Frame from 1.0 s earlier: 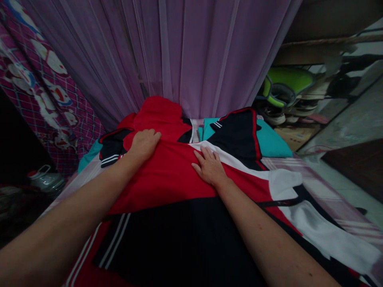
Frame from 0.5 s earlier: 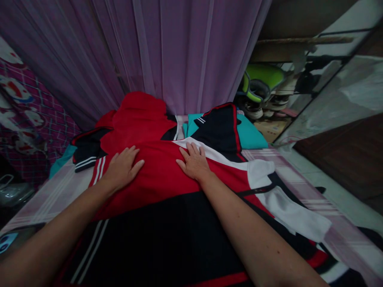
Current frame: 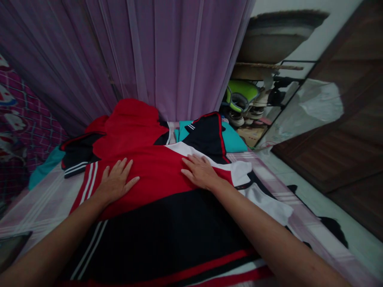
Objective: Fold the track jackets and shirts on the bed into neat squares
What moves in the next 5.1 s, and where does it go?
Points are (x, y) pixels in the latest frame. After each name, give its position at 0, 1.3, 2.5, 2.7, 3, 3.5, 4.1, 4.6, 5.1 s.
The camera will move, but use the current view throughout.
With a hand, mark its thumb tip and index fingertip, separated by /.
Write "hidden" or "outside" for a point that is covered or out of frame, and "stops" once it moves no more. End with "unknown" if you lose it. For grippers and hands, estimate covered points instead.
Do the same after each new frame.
red, navy and white track jacket: (180, 193) (181, 190) (176, 202) (183, 202) (181, 201) (181, 205) (179, 209) (179, 211) (175, 207)
left hand: (136, 177)/(131, 162) (137, 178)/(131, 161) (119, 254)/(126, 225) (72, 282)/(82, 248) (43, 285)/(44, 265) outside/(43, 272) outside/(32, 260) (93, 270)/(87, 244) (61, 276)/(74, 248)
right hand: (185, 169)/(185, 159) (230, 153)/(233, 148) (212, 240)/(206, 215) (219, 240)/(212, 219) (269, 224)/(264, 213) (269, 224)/(268, 219) (273, 227)/(270, 217) (289, 236)/(273, 220) (307, 228)/(283, 215)

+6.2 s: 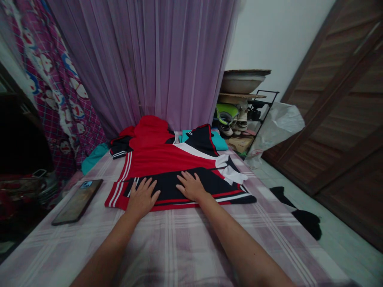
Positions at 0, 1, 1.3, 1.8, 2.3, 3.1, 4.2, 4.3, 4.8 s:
red, navy and white track jacket: (178, 171) (178, 171) (178, 172) (180, 174) (180, 173) (185, 185) (178, 187) stops
left hand: (157, 191)/(157, 182) (147, 191)/(148, 184) (126, 193)/(125, 185) (121, 194)/(120, 188) (116, 195)/(110, 195) (114, 207)/(108, 194) (133, 163)/(134, 159) (136, 159)/(137, 155) (139, 161)/(137, 159)
right hand: (179, 183)/(179, 173) (230, 186)/(232, 185) (228, 189)/(233, 188) (230, 190)/(233, 190) (240, 188)/(246, 190) (253, 199)/(256, 202) (210, 145)/(211, 142) (209, 133)/(212, 129) (206, 133)/(207, 131)

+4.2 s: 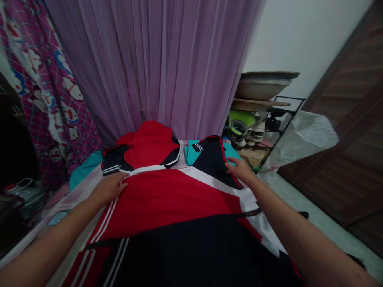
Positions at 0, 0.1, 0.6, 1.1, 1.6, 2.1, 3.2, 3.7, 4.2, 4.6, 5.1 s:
red, navy and white track jacket: (183, 219) (184, 219) (183, 218) (183, 215) (191, 245) (196, 246) (198, 244) (198, 248) (190, 242) (187, 237) (188, 240)
left hand: (126, 184)/(129, 177) (131, 178)/(134, 171) (134, 180)/(133, 175) (131, 181)/(130, 183) (114, 220)/(124, 218) (153, 209)/(161, 199) (181, 259)/(172, 244) (145, 272)/(157, 249) (120, 208)/(121, 199) (116, 195)/(114, 191) (115, 200)/(111, 186)
right hand: (225, 164)/(225, 159) (223, 148)/(226, 142) (219, 146)/(219, 144) (222, 138)/(227, 140) (268, 217)/(266, 220) (262, 236)/(246, 229) (268, 252)/(254, 241) (267, 221)/(254, 219) (231, 189)/(230, 188) (228, 184)/(227, 182) (213, 223)/(214, 222)

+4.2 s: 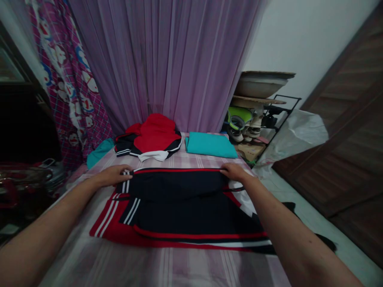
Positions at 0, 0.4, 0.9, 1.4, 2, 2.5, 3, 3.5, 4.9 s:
left hand: (134, 175)/(134, 171) (129, 169)/(126, 167) (128, 172)/(124, 163) (125, 180)/(129, 175) (158, 181)/(155, 171) (158, 182)/(155, 171) (157, 180)/(155, 171) (216, 212)/(208, 202) (164, 195)/(160, 183)
right hand: (221, 171)/(221, 171) (219, 168)/(219, 166) (204, 193)/(205, 193) (218, 204)/(213, 201) (181, 178)/(182, 170) (214, 174)/(217, 167) (213, 186)/(210, 180) (233, 179)/(224, 178) (214, 189)/(213, 183)

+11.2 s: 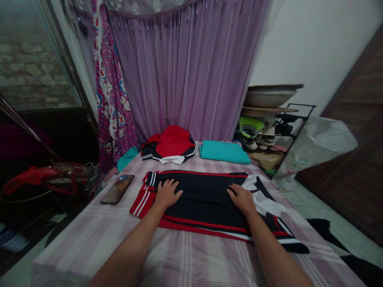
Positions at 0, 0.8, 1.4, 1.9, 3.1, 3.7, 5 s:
red, navy and white track jacket: (204, 202) (204, 202) (204, 202) (204, 202) (204, 202) (196, 202) (198, 201)
left hand: (181, 190)/(179, 182) (181, 191)/(178, 183) (182, 191)/(178, 183) (182, 191)/(179, 183) (166, 178)/(165, 173) (160, 175)/(156, 174) (167, 187)/(166, 180)
right hand: (228, 190)/(228, 186) (229, 191)/(228, 187) (229, 191)/(229, 187) (230, 190)/(229, 187) (233, 177)/(237, 174) (232, 170)/(236, 174) (205, 189)/(206, 179)

